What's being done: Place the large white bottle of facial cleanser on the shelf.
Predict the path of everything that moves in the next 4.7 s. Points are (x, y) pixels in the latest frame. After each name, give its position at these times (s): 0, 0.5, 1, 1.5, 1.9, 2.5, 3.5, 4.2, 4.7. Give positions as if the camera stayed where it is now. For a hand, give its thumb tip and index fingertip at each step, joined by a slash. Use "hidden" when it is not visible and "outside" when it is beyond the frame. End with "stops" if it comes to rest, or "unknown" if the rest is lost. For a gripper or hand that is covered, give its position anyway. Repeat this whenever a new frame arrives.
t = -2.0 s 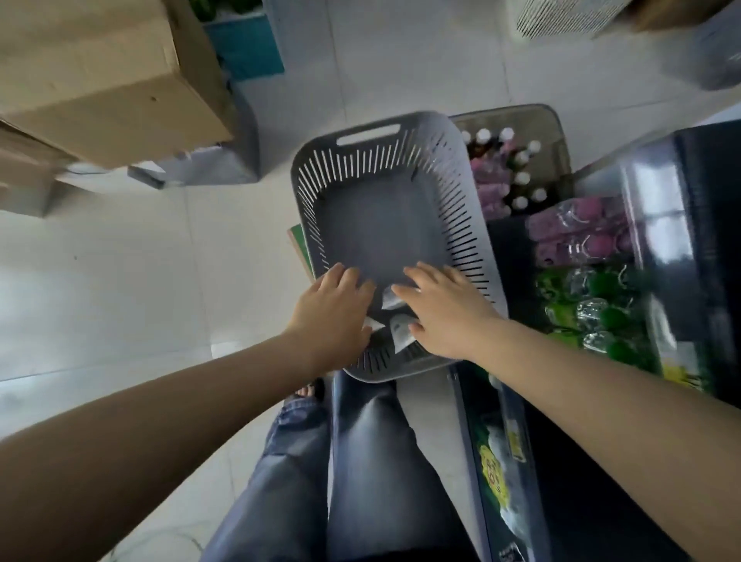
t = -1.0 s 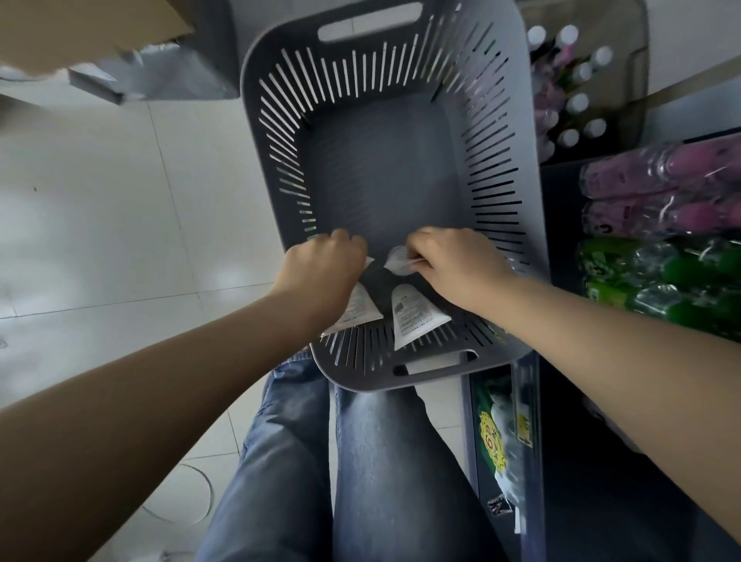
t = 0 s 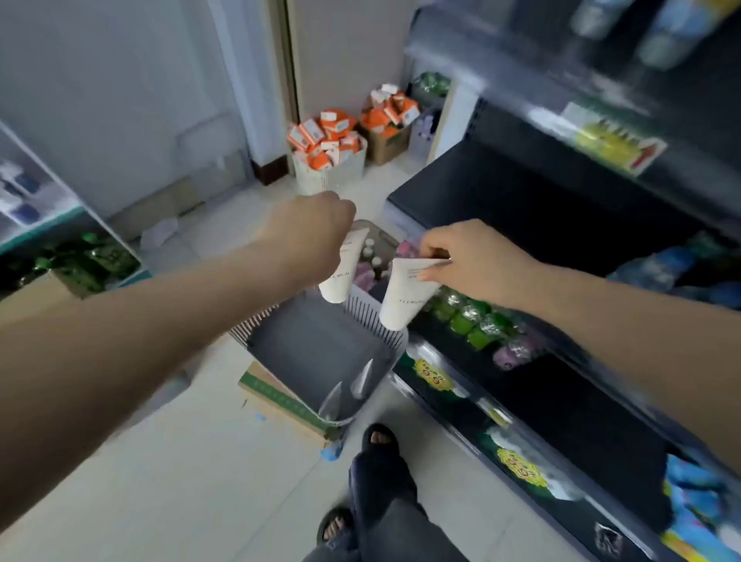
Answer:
large white FLORAL cleanser tube: (343, 269) (725, 307) hidden hidden outside outside outside hidden hidden
large white FLORAL cleanser tube: (408, 292) outside hidden hidden hidden hidden hidden hidden hidden
left hand: (321, 229)/(333, 226) outside unknown
right hand: (417, 274)/(429, 271) outside unknown

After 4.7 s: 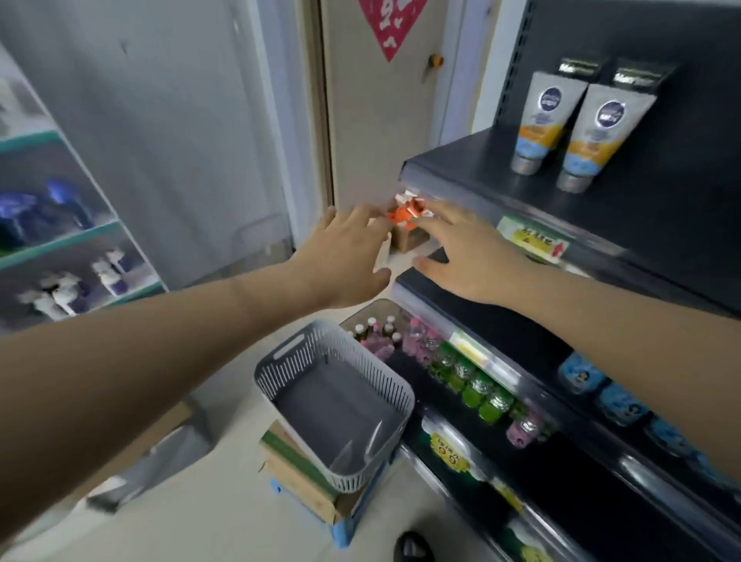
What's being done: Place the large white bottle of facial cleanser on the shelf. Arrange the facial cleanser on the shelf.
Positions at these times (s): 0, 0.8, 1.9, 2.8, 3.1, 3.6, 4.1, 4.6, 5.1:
large white FLORAL cleanser tube: hidden (324, 424) (341, 436) (330, 397) (342, 393) (457, 424) outside outside outside
large white FLORAL cleanser tube: hidden (351, 409) (354, 427) (353, 393) (367, 393) (507, 450) outside outside hidden
left hand: (393, 266)/(393, 222) (316, 381)/(303, 363) (326, 442)/(328, 433) (313, 388)/(325, 378) (333, 368)/(349, 361) (454, 374)/(475, 380) outside outside unknown
right hand: (411, 257)/(408, 213) (338, 382)/(325, 363) (355, 416)/(355, 424) (358, 379)/(356, 385) (379, 374)/(377, 381) (537, 418)/(524, 424) outside unknown

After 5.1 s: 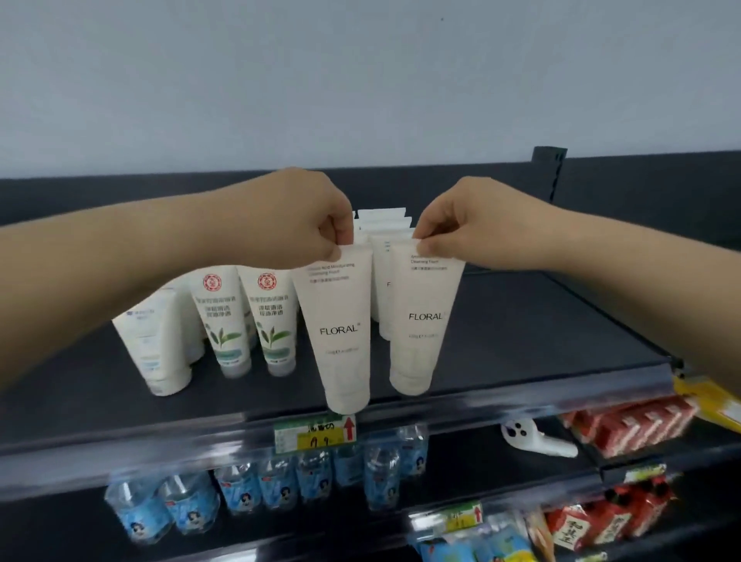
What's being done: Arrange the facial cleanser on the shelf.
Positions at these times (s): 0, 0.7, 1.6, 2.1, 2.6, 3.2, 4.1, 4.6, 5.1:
large white FLORAL cleanser tube: (341, 266) (341, 266) (341, 266) (341, 266) (341, 266) (341, 266) (344, 252) (342, 249) (336, 248)
large white FLORAL cleanser tube: (393, 264) (393, 264) (393, 264) (393, 264) (393, 264) (393, 264) (392, 247) (390, 239) (385, 212)
large white FLORAL cleanser tube: (338, 328) (344, 306) stops
large white FLORAL cleanser tube: (421, 316) (399, 303) stops
large white FLORAL cleanser tube: hidden hidden (350, 198) (350, 198) (347, 217) (342, 224) (344, 231) stops
left hand: (341, 246)/(351, 245) (345, 238)/(354, 239) (347, 250)/(355, 254) (339, 203)/(342, 200) (333, 235)/(333, 234) (331, 234)/(330, 233) (346, 257)/(342, 252) (341, 257)/(336, 253) (352, 213)/(350, 213)
right hand: (420, 242)/(411, 249) (393, 243)/(389, 252) (391, 250)/(385, 258) (398, 195)/(391, 197) (388, 229)/(385, 231) (390, 229)/(389, 231) (397, 248)/(416, 246) (397, 247)/(420, 240) (396, 212)/(395, 217)

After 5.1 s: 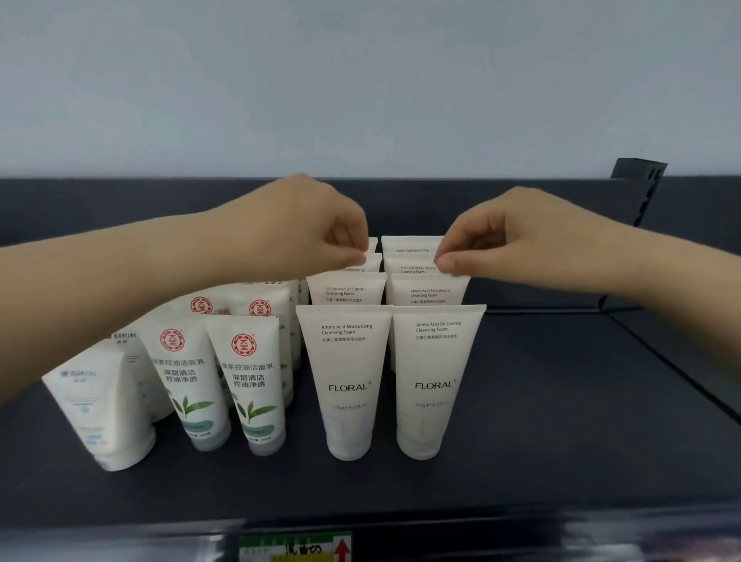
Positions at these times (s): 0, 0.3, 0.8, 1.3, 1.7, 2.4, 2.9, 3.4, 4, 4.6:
green tea cleanser tube with red logo: (219, 274) (219, 274) (219, 274) (219, 274) (219, 274) (219, 274) (231, 271) (235, 269) (236, 270) (223, 267)
green tea cleanser tube with red logo: (274, 277) (274, 277) (274, 277) (274, 277) (274, 277) (274, 277) (264, 272) (278, 270) (278, 271) (243, 268)
green tea cleanser tube with red logo: (261, 305) (261, 305) (261, 305) (261, 305) (261, 305) (261, 305) (261, 305) (261, 305) (261, 305) (239, 301)
left hand: (369, 255)/(368, 253) (367, 358)/(357, 327) (355, 347)/(347, 325) (354, 347)/(351, 326) (343, 248)/(327, 257) (167, 247)/(179, 241) (223, 277)/(231, 267) (229, 275)/(233, 267) (230, 278)/(232, 270) (199, 307)/(203, 293)
right hand: (433, 263)/(431, 267) (427, 353)/(434, 337) (432, 340)/(467, 329) (428, 345)/(437, 331) (407, 272)/(397, 259) (248, 250)/(246, 241) (258, 281)/(271, 265) (276, 279)/(297, 272) (273, 282)/(289, 267) (241, 313)/(256, 303)

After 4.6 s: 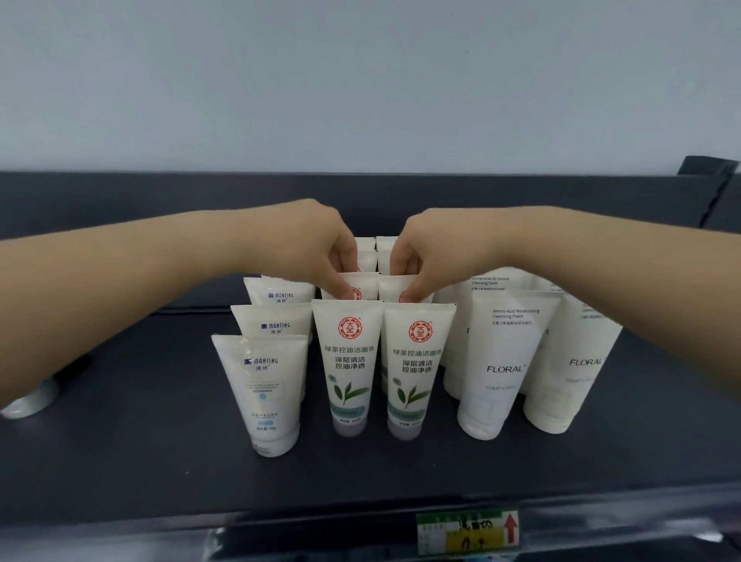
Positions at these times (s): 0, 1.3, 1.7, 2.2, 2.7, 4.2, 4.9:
small white Manting tube with blue logo: (272, 321) (272, 321) (272, 321) (272, 321) (272, 321) (272, 321) (250, 319)
left hand: (359, 296)/(352, 283) (349, 290)/(331, 280) (349, 289)/(333, 281) (377, 281)/(367, 274) (361, 338)/(352, 318) (246, 260)/(243, 263) (248, 310)/(243, 310)
right hand: (396, 301)/(403, 293) (402, 287)/(431, 271) (405, 285)/(436, 267) (393, 256)/(410, 267) (400, 340)/(419, 327) (329, 248)/(330, 245) (252, 359)/(262, 335)

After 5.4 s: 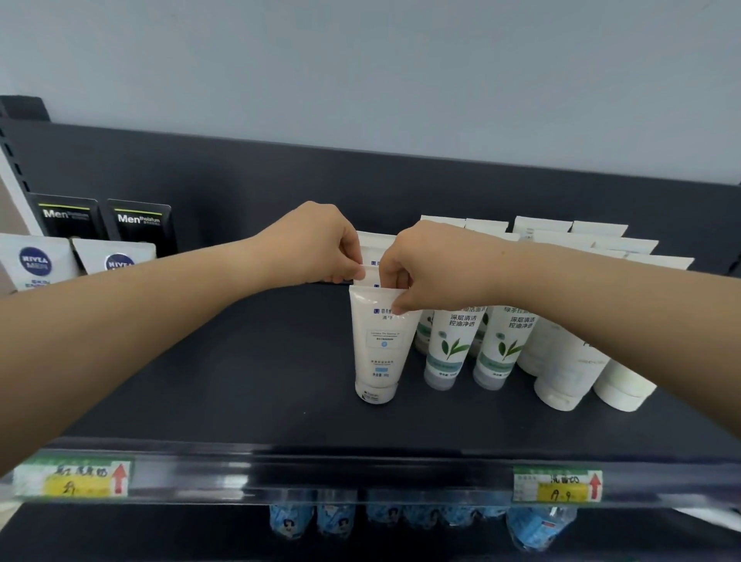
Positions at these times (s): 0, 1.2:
left hand: (364, 270)/(357, 273) (320, 292)/(318, 269)

